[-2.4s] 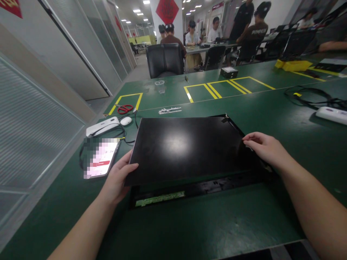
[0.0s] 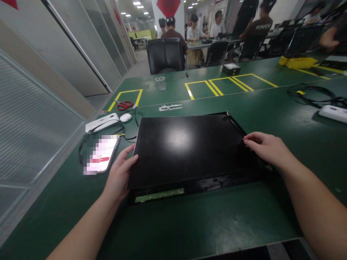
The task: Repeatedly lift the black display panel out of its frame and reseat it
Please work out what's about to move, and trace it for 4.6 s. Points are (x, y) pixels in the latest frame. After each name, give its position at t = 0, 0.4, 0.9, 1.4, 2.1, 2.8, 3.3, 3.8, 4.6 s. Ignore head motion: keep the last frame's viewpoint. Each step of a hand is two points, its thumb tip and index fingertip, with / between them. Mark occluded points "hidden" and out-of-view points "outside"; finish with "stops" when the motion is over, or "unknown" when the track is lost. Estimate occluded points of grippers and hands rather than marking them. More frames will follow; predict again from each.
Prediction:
left hand: (142, 155)/(138, 145) (145, 157)/(139, 145) (143, 158)/(140, 145) (143, 158)/(139, 146) (144, 159)/(140, 146) (150, 159)/(144, 149) (146, 160)/(145, 151) (149, 162)/(146, 156) (149, 163)/(145, 155)
right hand: (244, 141)/(243, 142) (245, 141)/(243, 142) (245, 140)/(244, 142) (245, 140)/(244, 142) (244, 140)/(243, 141) (248, 130)/(244, 136) (247, 132)/(245, 137) (251, 138)/(246, 137) (249, 137)/(248, 137)

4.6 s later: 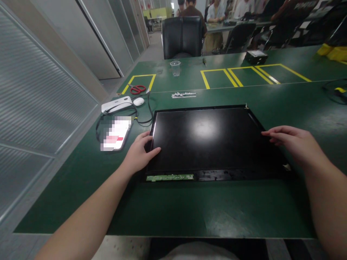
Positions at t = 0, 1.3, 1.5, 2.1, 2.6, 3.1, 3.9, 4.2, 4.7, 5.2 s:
left hand: (160, 147)/(156, 140) (158, 146)/(158, 136) (161, 147)/(161, 136) (162, 145)/(162, 138) (161, 144)/(163, 141) (160, 145)/(161, 140) (154, 142)/(153, 134) (153, 143)/(149, 135) (151, 142)/(154, 137) (151, 137)/(152, 128)
right hand: (268, 134)/(266, 134) (262, 134)/(257, 131) (255, 136)/(248, 129) (253, 138)/(246, 132) (253, 138)/(246, 133) (253, 141)/(246, 136) (275, 121)/(267, 121) (294, 117)/(263, 118) (266, 130)/(266, 124) (258, 137)/(255, 132)

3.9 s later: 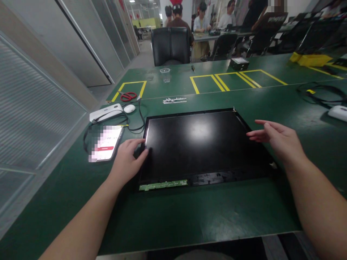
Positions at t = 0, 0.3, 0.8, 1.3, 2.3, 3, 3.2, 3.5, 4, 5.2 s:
left hand: (146, 149)/(145, 141) (145, 150)/(142, 142) (143, 149)/(147, 144) (143, 144)/(144, 135) (144, 149)/(142, 135) (146, 147)/(142, 136) (145, 144)/(142, 136) (149, 141)/(142, 135) (149, 146)/(148, 137) (150, 148)/(148, 136)
right hand: (259, 122)/(252, 123) (274, 117)/(249, 120) (252, 131)/(252, 125) (246, 138)/(244, 133) stops

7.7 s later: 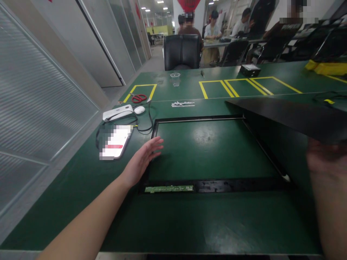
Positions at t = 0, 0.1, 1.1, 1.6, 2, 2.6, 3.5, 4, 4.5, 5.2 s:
black display panel: (301, 118) (307, 117) (296, 120) (294, 121) (293, 120) (258, 120) (195, 142) (186, 144) (191, 146) (196, 146)
left hand: (147, 142)/(162, 139) (153, 146)/(162, 140) (168, 165)/(170, 153) (171, 196)/(176, 162) (171, 187)/(177, 160) (149, 138)/(155, 138) (120, 136)/(125, 132) (122, 139)/(123, 121) (135, 143)/(135, 128) (144, 143)/(145, 132)
right hand: (345, 128)/(327, 118) (345, 130)/(336, 123) (308, 141)/(319, 138) (307, 142)/(315, 138) (306, 139)/(315, 136) (304, 131)/(306, 131) (266, 145)/(263, 141) (262, 142)/(259, 134) (266, 140)/(266, 136) (267, 140)/(270, 137)

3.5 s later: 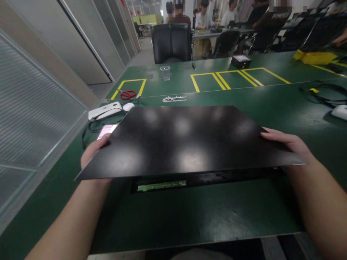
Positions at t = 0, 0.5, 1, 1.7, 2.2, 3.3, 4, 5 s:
black display panel: (187, 137) (177, 139) (183, 141) (189, 141) (190, 141) (194, 140) stops
left hand: (107, 135)/(112, 131) (108, 139)/(109, 120) (122, 142)/(122, 126) (133, 142)/(134, 130) (138, 141)/(140, 129) (142, 141)/(143, 130) stops
right hand: (256, 136)/(254, 132) (253, 133)/(250, 126) (257, 131)/(257, 127) (258, 131)/(260, 128) (259, 130)/(260, 128) (255, 134)/(255, 132) (253, 135)/(253, 135) (252, 135)/(251, 135)

